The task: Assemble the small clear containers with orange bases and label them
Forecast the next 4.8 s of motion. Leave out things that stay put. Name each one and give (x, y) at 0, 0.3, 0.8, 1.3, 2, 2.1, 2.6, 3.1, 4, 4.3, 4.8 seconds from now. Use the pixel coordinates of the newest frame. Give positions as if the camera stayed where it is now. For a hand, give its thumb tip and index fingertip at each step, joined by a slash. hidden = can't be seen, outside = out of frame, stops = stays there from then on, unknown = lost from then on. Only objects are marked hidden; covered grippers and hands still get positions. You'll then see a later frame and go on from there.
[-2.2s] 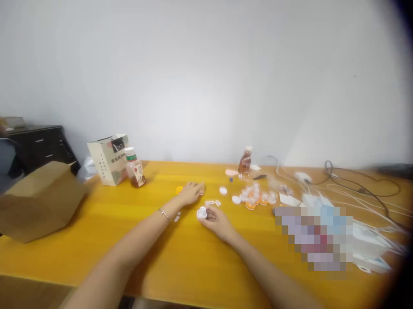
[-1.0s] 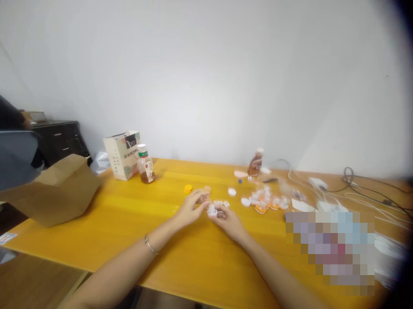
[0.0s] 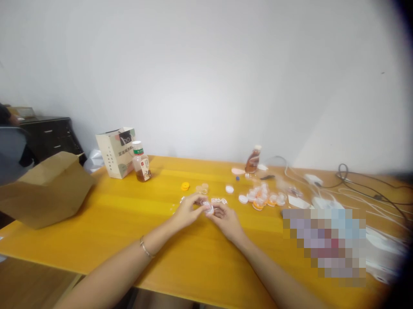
small round container with orange base and white insert: (208, 209) (209, 209) (208, 208) (208, 210) (207, 210) (208, 209) (210, 205) (209, 208) (214, 207) (237, 199) (230, 199)
small clear plastic lid: (207, 205) (207, 205) (208, 203) (207, 204) (207, 204) (208, 203) (208, 201) (207, 203) (213, 205) (237, 198) (229, 198)
left hand: (209, 207)/(209, 200) (209, 206)/(208, 202) (205, 201)/(210, 194) (210, 206)/(207, 202) (206, 202)/(210, 192) (204, 200)/(210, 191) (211, 210)/(209, 202) (211, 209)/(211, 208) (213, 214)/(210, 204) (211, 211)/(211, 203) (211, 211)/(213, 207)
right hand: (207, 214)/(208, 206) (207, 214)/(206, 205) (209, 211)/(205, 204) (206, 214)/(203, 207) (210, 211)/(203, 206) (212, 209)/(205, 203) (212, 208)/(212, 200) (217, 206)/(216, 206) (213, 213)/(211, 205) (234, 201)/(238, 198) (227, 202)/(229, 199)

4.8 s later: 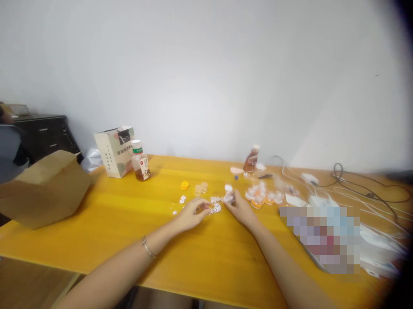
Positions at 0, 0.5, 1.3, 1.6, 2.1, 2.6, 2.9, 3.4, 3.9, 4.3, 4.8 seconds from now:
small round container with orange base and white insert: (229, 198) (239, 201) stops
small clear plastic lid: (228, 197) (239, 200) hidden hidden (241, 198) stops
round orange base: (185, 184) (185, 184) (185, 184) (185, 184) (185, 184) (185, 184) (185, 184) (183, 186) (187, 188) (199, 213) (199, 212)
small white plastic wheel: (183, 197) hidden hidden (182, 197) (195, 209) (199, 216) (199, 216) (199, 216) (199, 216) hidden hidden
left hand: (210, 210)/(212, 206) (188, 190)/(192, 188) (184, 195)/(184, 199) (183, 194)/(184, 198) (195, 206)/(196, 208) (193, 195)/(195, 193) (184, 192)/(188, 189) (182, 190)/(182, 191) (185, 188)/(186, 188) (198, 211)/(199, 211) (200, 209)/(201, 209)
right hand: (226, 201)/(228, 198) (237, 200)/(239, 197) (236, 196)/(239, 189) (231, 194)/(231, 185) (207, 220)/(200, 207) (209, 217)/(204, 205) stops

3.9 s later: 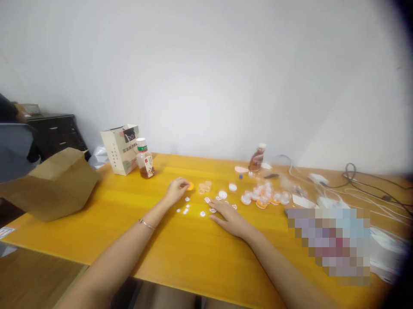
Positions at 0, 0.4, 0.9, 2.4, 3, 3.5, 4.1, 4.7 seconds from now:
round orange base: (190, 186) (202, 211) stops
left hand: (188, 186)/(189, 186) (202, 209)/(202, 209) (203, 207)/(205, 208) (189, 201)/(191, 203) (201, 207)/(205, 207) stops
right hand: (213, 216)/(208, 203) (212, 216)/(208, 204) (212, 216)/(207, 203) (210, 221)/(202, 212) (208, 225)/(199, 213) stops

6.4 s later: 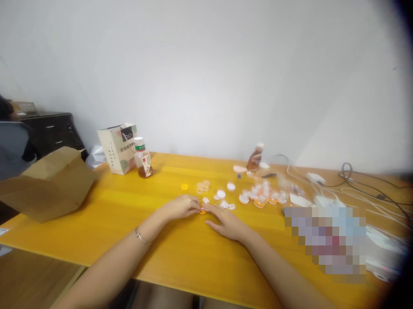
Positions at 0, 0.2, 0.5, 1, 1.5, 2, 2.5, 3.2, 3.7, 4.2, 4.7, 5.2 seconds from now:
round orange base: (202, 210) (202, 211) (203, 210) (203, 210) (211, 205) stops
left hand: (200, 212)/(206, 213) (201, 213)/(206, 215) (202, 212)/(204, 214) (203, 209)/(205, 210) (209, 207)/(208, 206) (202, 199)/(204, 198) (187, 205)/(186, 204) (186, 201)/(187, 204) (205, 206)/(205, 207) (204, 208)/(209, 210) (186, 206)/(186, 207) (177, 211)/(178, 208)
right hand: (209, 222)/(202, 209) (209, 222)/(201, 209) (207, 220)/(200, 211) (208, 218)/(202, 213) (209, 207)/(207, 201) (211, 205)/(209, 199) (213, 204)/(212, 199) (210, 208)/(209, 200) stops

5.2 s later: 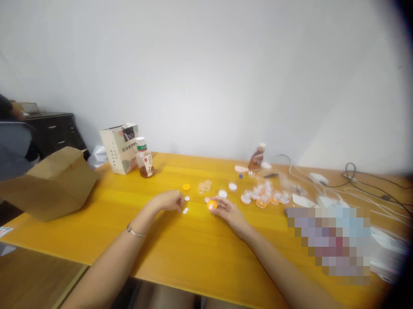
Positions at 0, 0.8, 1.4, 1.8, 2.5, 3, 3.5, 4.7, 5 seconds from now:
round orange base: (212, 205) (211, 209) (212, 209) (212, 209) (213, 209) (212, 210) (212, 208) (215, 201) (220, 197)
tiny white plastic piece: (179, 209) (209, 207) hidden hidden hidden hidden hidden hidden hidden
left hand: (179, 211)/(180, 208) (207, 206)/(211, 205) (209, 210)/(210, 210) (207, 210)/(207, 211) (208, 213)/(208, 213) (207, 214)/(212, 211) (206, 213)/(211, 209) (203, 201)/(208, 193) (186, 187)/(188, 184)
right hand: (213, 209)/(211, 199) (211, 212)/(208, 202) (211, 214)/(213, 206) (211, 213)/(213, 207) (212, 213)/(214, 207) (214, 210)/(215, 208) (214, 209)/(217, 207) (216, 206)/(217, 198) (220, 200)/(222, 194)

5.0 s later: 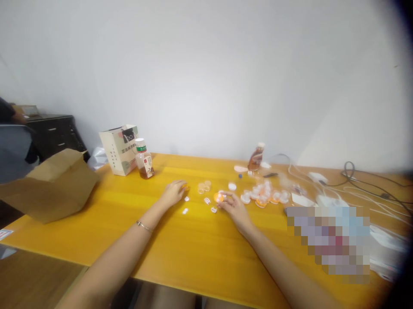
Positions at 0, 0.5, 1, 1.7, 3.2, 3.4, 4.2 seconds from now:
round orange base: (219, 197) (234, 189) (239, 187) (217, 198) (212, 206) stops
white round insert disc: (222, 194) (222, 194) (224, 194) (209, 195) (211, 202) (212, 202) (208, 204)
left hand: (185, 188)/(188, 185) (196, 193)/(198, 189) (227, 197)/(226, 198) (209, 192)/(212, 189) (212, 207)/(213, 203) (211, 203)/(213, 203) (208, 207)/(211, 204)
right hand: (219, 200)/(222, 194) (233, 192)/(239, 187) (238, 189)/(243, 184) (216, 201)/(219, 194) (213, 209)/(211, 202) (213, 207)/(210, 202) (211, 211)/(209, 203)

